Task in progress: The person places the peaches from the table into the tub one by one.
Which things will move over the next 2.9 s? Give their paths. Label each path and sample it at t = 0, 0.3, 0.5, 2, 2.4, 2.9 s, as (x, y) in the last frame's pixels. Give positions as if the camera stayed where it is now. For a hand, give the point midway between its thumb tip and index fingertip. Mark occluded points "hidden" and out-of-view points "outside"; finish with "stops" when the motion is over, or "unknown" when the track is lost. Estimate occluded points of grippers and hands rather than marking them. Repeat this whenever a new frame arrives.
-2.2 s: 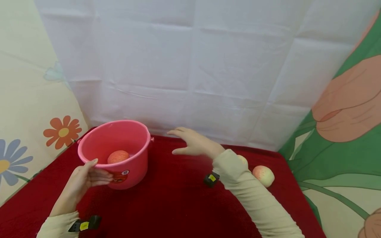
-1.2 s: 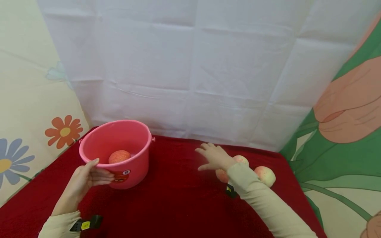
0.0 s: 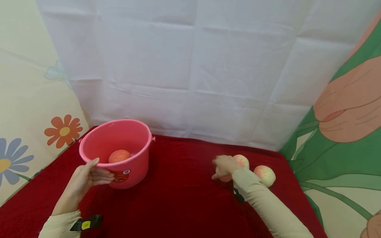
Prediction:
pink and cream peach: (224, 173) (224, 173) (224, 173) (218, 165) (216, 160) (217, 153)
right hand: (215, 174) (217, 175) (218, 175) (214, 167) (212, 162) (211, 153)

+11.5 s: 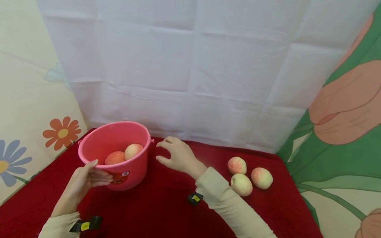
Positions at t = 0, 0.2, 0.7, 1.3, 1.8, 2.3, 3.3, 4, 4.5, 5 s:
right hand: (157, 153) (159, 157) (166, 168) (177, 172) (188, 175) (202, 179) (229, 184) (235, 187) stops

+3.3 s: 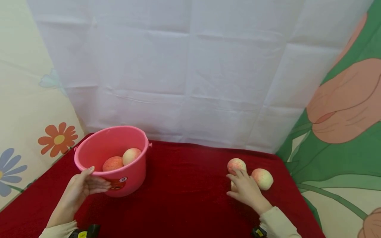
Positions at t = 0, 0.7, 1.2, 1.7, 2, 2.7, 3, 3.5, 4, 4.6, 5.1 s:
pale yellow peach: (240, 187) (241, 186) (240, 186) (240, 185) (240, 185) (240, 181) (241, 178) (240, 175) (239, 171) (241, 163) (241, 160)
right hand: (229, 186) (236, 189) (237, 189) (237, 188) (237, 187) (238, 183) (239, 180) (238, 178) (237, 174) (238, 166) (239, 163)

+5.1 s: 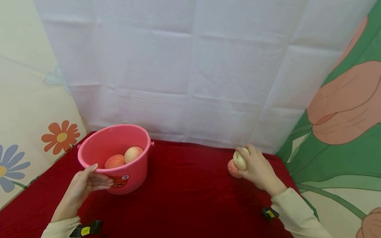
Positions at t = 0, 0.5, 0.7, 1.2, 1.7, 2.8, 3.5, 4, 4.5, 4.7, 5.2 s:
pale yellow peach: (242, 159) (242, 156) (240, 155) (238, 151) (235, 148) (224, 140) (216, 137) (206, 136) (193, 134) (189, 135) (178, 133)
right hand: (239, 163) (240, 159) (238, 158) (236, 154) (232, 152) (221, 144) (212, 140) (203, 139) (191, 138) (187, 139) (175, 137)

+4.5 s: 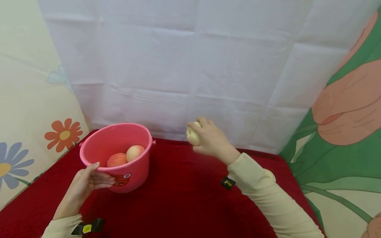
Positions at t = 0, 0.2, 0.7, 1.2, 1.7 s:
pale yellow peach: (195, 134) (191, 134) (180, 132) (168, 131) (157, 129)
right hand: (193, 137) (188, 138) (176, 136) (164, 135) (152, 133)

